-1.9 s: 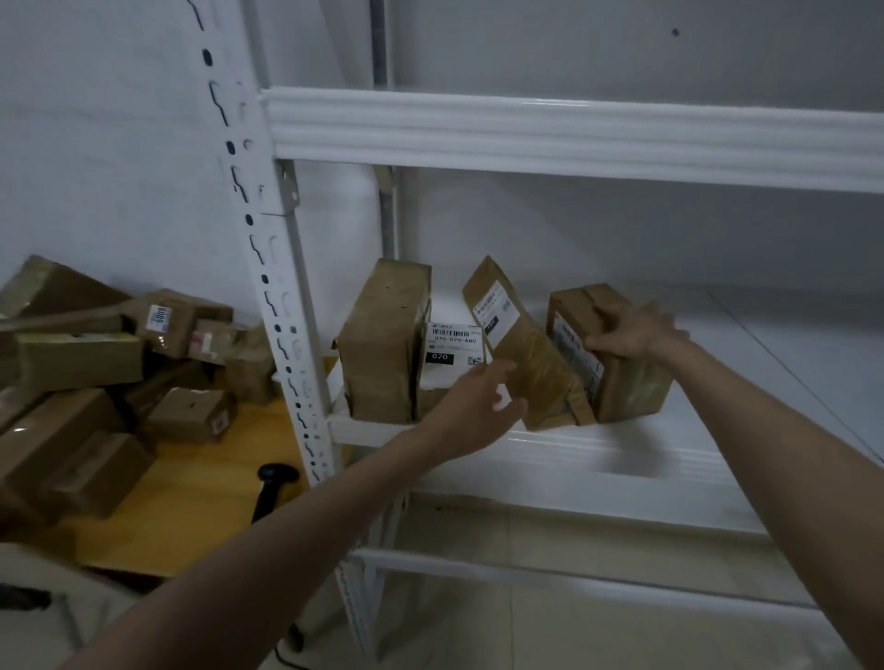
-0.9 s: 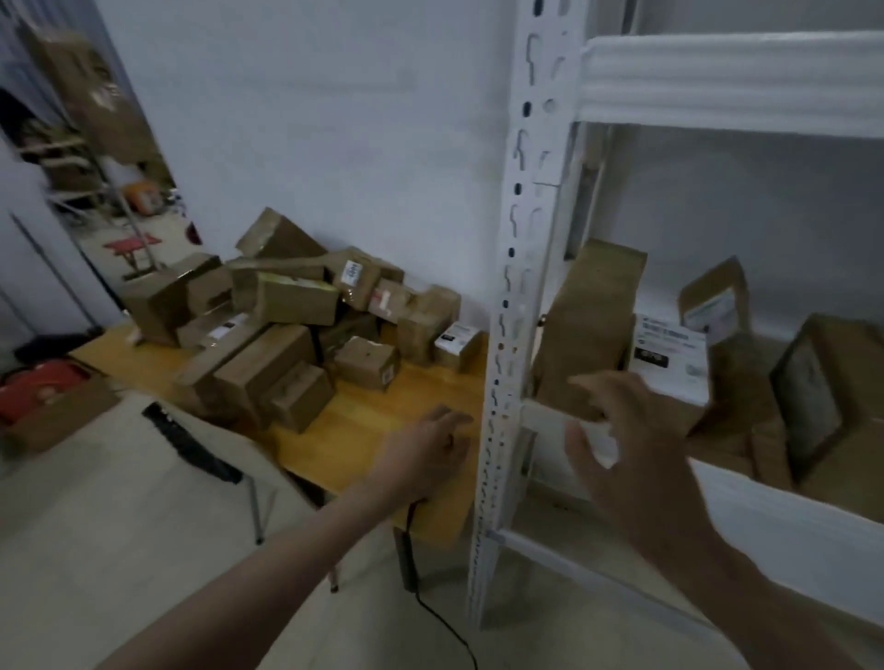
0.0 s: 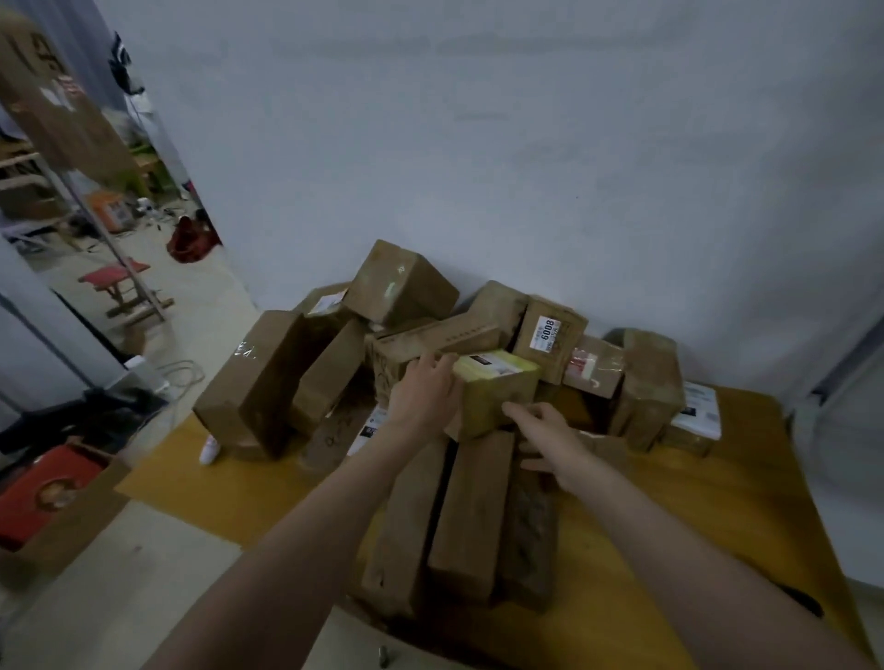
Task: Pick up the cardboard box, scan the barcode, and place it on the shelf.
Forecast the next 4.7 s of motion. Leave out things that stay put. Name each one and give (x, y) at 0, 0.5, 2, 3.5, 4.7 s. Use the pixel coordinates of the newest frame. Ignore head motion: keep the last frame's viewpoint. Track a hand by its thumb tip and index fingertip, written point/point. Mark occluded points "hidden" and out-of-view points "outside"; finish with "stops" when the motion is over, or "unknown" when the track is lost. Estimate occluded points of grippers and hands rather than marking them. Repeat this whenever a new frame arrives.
yellow box labelled 220: (493, 390) (493, 391) (785, 580) (816, 592) (779, 618)
black handheld barcode scanner: (798, 602) (798, 602) (798, 602) outside hidden
left hand: (458, 372)/(453, 360) (460, 372)/(458, 365) (856, 638)/(774, 547) outside/(797, 540) (780, 655)/(745, 551)
right hand: (503, 402)/(517, 409) (480, 370)/(509, 388) (872, 663)/outside outside outside/(861, 584)

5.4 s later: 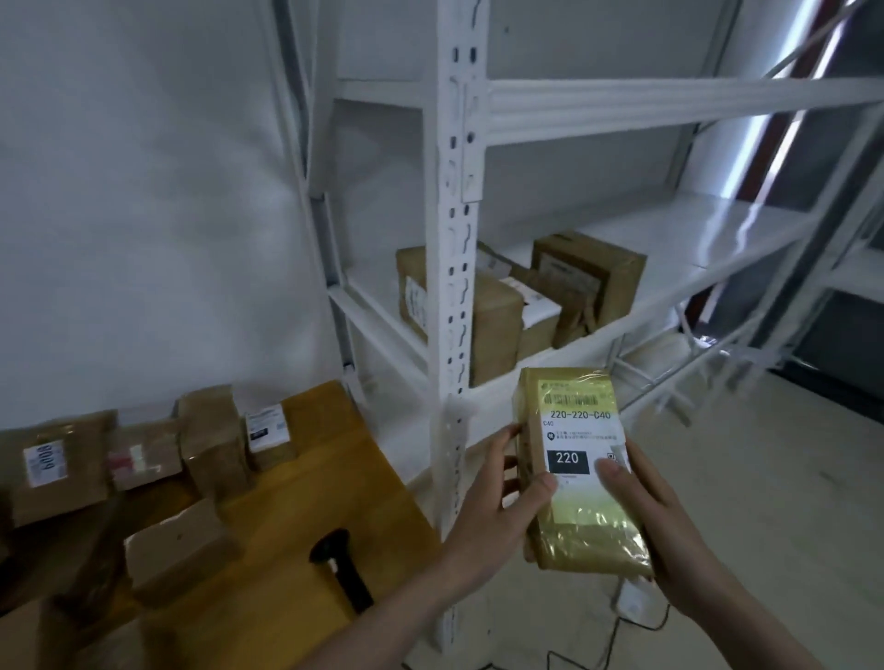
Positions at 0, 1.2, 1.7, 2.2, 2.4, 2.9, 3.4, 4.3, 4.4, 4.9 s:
yellow box labelled 220: (580, 467) (675, 242) (644, 254) hidden hidden hidden hidden hidden hidden hidden
flat cardboard box labelled 15H: (214, 439) (214, 439) (214, 439) (214, 439) (214, 439) (214, 439) (209, 422) (272, 436) (288, 448) (277, 542)
left hand: (557, 470)/(532, 421) (658, 271)/(644, 269) (592, 333)/(578, 335) (385, 474)/(373, 477) (254, 491)/(246, 493) (122, 484)/(116, 479) (152, 484)/(147, 478) (244, 452)/(242, 443) (256, 465)/(246, 453) (260, 566)/(211, 571)
right hand: (596, 463)/(584, 424) (647, 234)/(634, 247) (621, 236)/(617, 239) (511, 481)/(483, 466) (319, 504)/(306, 483) (173, 456)/(202, 423) (182, 457)/(215, 412) (294, 445)/(314, 418) (313, 462)/(326, 433) (353, 538)/(353, 536)

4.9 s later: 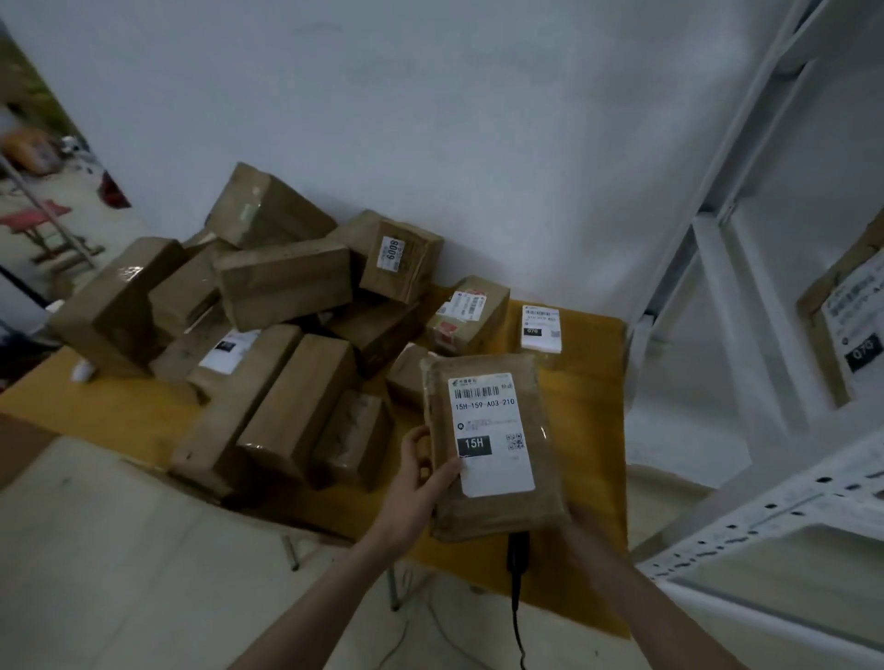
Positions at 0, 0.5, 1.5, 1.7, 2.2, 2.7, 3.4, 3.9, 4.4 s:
flat cardboard box labelled 15H: (490, 445) (445, 431) (561, 446) (545, 442) (456, 421) (479, 431) outside hidden hidden
black handheld barcode scanner: (518, 548) (537, 503) (642, 524) (647, 512) (559, 491) (562, 508) (557, 516) stops
left hand: (467, 456)/(434, 421) (417, 443)/(392, 401) (543, 465)/(514, 407) (518, 459)/(491, 400) (425, 430)/(409, 384) (447, 438)/(437, 388) outside/(768, 658) unknown
right hand: (550, 493)/(550, 488) (514, 480)/(513, 491) (598, 503)/(607, 534) (616, 495)/(622, 523) (547, 477)/(547, 489) (548, 484)/(547, 498) outside unknown

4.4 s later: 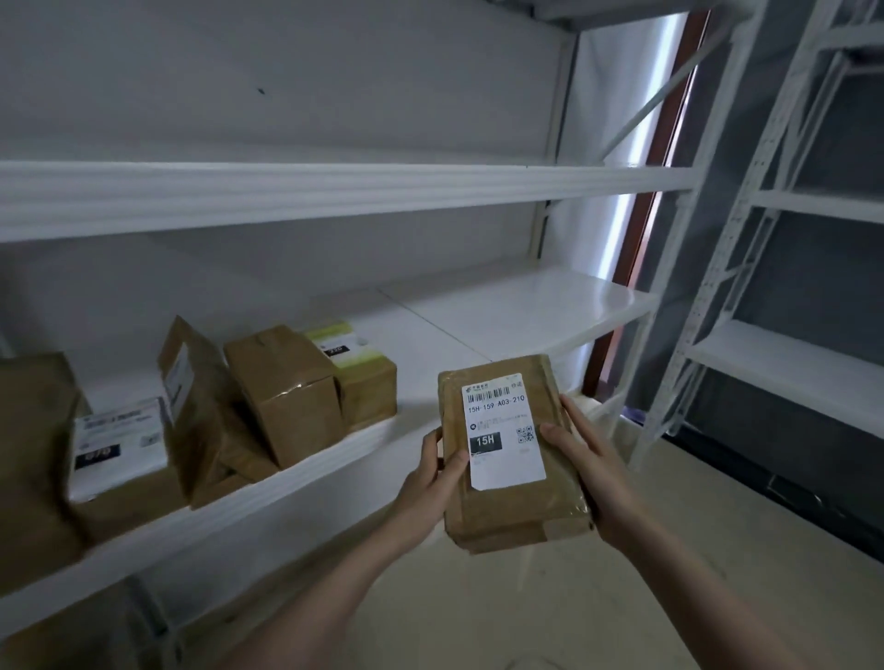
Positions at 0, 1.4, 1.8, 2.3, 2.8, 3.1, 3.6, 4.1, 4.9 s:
flat cardboard box labelled 15H: (511, 452) (417, 338) (409, 337) hidden hidden hidden hidden hidden hidden
left hand: (471, 443)/(462, 426) (416, 320)/(378, 313) (389, 336)/(358, 328) outside unknown
right hand: (540, 425)/(556, 391) (414, 309)/(411, 336) (413, 303)/(409, 311) outside outside outside outside outside outside

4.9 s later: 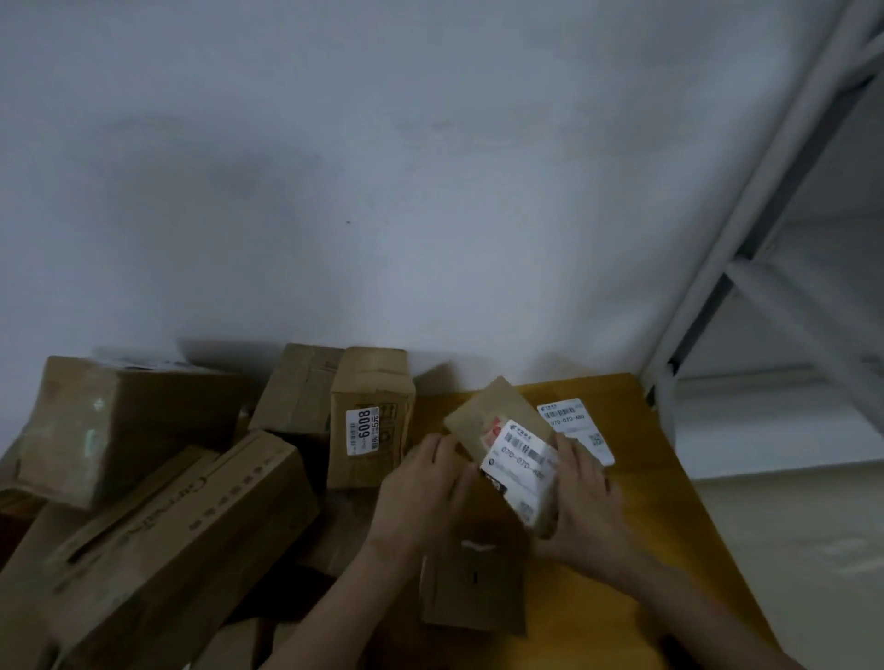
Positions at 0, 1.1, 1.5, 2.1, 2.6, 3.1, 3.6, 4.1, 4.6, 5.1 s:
cardboard box with red-printed tape: (507, 449) (656, 666) outside outside outside outside outside hidden hidden hidden
left hand: (474, 454)/(466, 429) outside/(572, 625) outside/(557, 669) outside outside outside outside unknown
right hand: (517, 535)/(557, 424) outside outside outside outside outside outside unknown

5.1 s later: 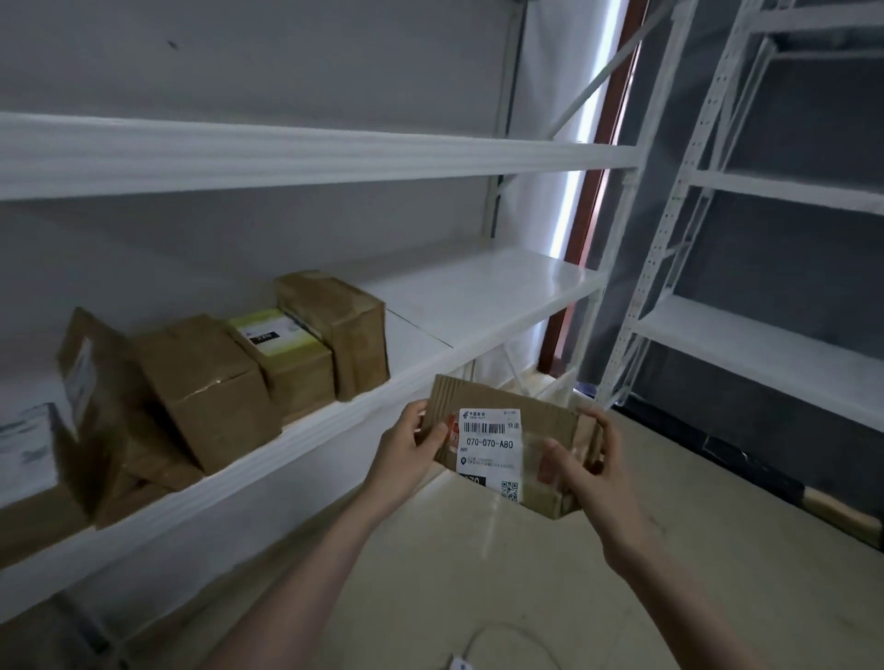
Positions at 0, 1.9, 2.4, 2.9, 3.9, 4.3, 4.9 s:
left hand: (441, 425)/(443, 405) outside unknown
right hand: (541, 442)/(570, 410) outside outside outside outside outside outside

